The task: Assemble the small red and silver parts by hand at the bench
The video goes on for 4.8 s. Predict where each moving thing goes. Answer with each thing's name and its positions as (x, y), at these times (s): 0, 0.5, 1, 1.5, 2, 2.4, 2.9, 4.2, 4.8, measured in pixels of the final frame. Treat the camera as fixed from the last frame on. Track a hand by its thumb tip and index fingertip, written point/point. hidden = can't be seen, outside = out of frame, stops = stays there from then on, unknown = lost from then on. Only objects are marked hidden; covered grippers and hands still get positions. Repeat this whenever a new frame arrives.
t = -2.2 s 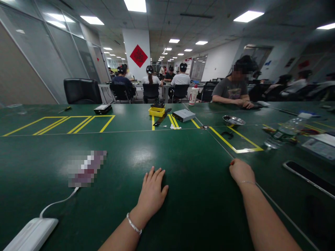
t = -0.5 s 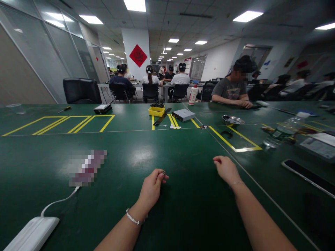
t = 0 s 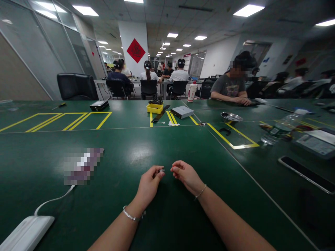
left hand: (163, 173)/(164, 169) (164, 173)/(165, 170) (164, 176)/(164, 172) (162, 171)/(165, 176) (167, 177)/(166, 173) (167, 176)/(166, 172) (165, 175)/(167, 171) (161, 170)/(166, 177) (165, 176)/(165, 173)

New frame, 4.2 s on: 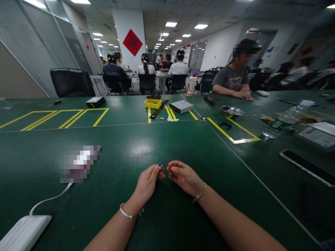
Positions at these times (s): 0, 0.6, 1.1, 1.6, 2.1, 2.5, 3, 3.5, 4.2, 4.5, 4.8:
small silver metal part: (161, 167) (162, 169) (163, 171) (162, 171) (161, 171) (162, 171) (223, 150) (226, 152) (231, 155) (231, 155) (220, 158)
small red plastic part: (170, 167) (169, 167) (167, 169) (166, 168) (165, 169) (165, 168) hidden hidden (229, 156) stops
left hand: (159, 167)/(164, 174) (163, 172)/(163, 170) (164, 174)/(164, 172) (163, 174)/(163, 172) (162, 173)/(162, 172) (163, 174)/(162, 172) (158, 170)/(158, 164) (158, 171)/(159, 164) (163, 178)/(165, 166) stops
right hand: (173, 170)/(171, 165) (170, 169)/(169, 166) (168, 171)/(167, 167) (168, 170)/(165, 167) (168, 172)/(163, 168) (167, 172)/(163, 169) (224, 149)/(223, 147) unknown

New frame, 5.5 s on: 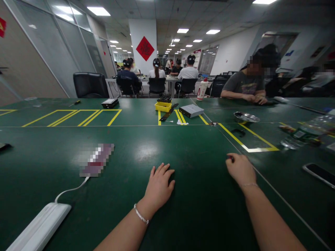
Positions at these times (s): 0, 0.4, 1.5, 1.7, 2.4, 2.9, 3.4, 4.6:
small silver metal part: (201, 171) (179, 175) (172, 170) stops
small red plastic part: (245, 164) (245, 164) (206, 165) (199, 165) (182, 173) (183, 175) (179, 183) (183, 173)
left hand: (173, 181)/(175, 171) (178, 177)/(182, 173) (174, 173)/(173, 168) (175, 176)/(173, 170) (175, 177)/(174, 172) (173, 172)/(174, 172) (172, 170)/(174, 180) (171, 170)/(173, 178)
right hand: (229, 159)/(228, 156) (180, 178)/(178, 175) (230, 163)/(226, 161) (200, 168)/(197, 165) (182, 175)/(180, 171) (183, 172)/(180, 175) (179, 188)/(177, 184) (183, 174)/(181, 171)

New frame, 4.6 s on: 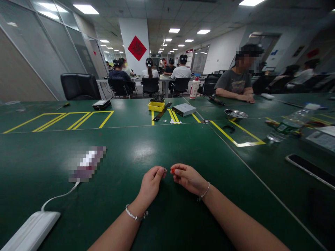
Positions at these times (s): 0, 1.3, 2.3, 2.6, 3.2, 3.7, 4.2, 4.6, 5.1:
left hand: (163, 169)/(165, 176) (166, 177)/(167, 173) (165, 171)/(167, 179) (166, 175)/(166, 172) (165, 173)/(166, 171) (163, 169)/(163, 183) (166, 174)/(164, 170) (166, 176)/(165, 172) (165, 175)/(164, 174)

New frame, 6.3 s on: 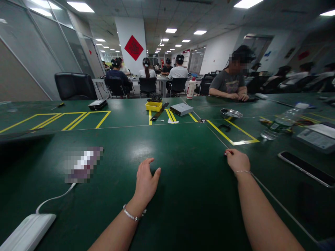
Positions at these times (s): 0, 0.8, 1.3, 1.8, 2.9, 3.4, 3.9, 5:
small silver metal part: (226, 153) (226, 155) (226, 155) hidden hidden hidden (159, 168) (162, 171)
small red plastic part: (197, 161) (228, 154) (228, 154) (228, 154) (228, 154) (204, 162) (169, 173) (169, 172)
left hand: (158, 169)/(154, 160) (163, 174)/(162, 160) (164, 175)/(162, 164) (164, 175)/(169, 173) (162, 170)/(164, 177) (160, 168)/(160, 166) (162, 171)/(162, 166) (163, 175)/(163, 170)
right hand: (227, 152)/(226, 152) (165, 186)/(161, 166) (198, 155)/(193, 148) (226, 156)/(222, 152) (185, 164)/(182, 154) (224, 156)/(220, 157) (171, 170)/(168, 170) (171, 168)/(168, 170)

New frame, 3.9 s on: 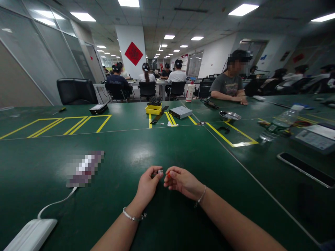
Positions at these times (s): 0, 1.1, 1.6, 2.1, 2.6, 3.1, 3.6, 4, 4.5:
left hand: (162, 174)/(162, 169) (163, 178)/(164, 173) (164, 179)/(164, 174) (164, 175)/(163, 173) (160, 170)/(163, 184) (164, 174)/(164, 178) (163, 180)/(163, 177) (164, 175)/(164, 171) (160, 170)/(160, 184)
right hand: (171, 172)/(168, 173) (172, 171)/(168, 173) (171, 170)/(169, 172) (171, 175)/(168, 174) (170, 176)/(169, 176) (171, 176)/(170, 174) (171, 179)/(170, 174) (171, 176)/(169, 176) (171, 185)/(170, 180)

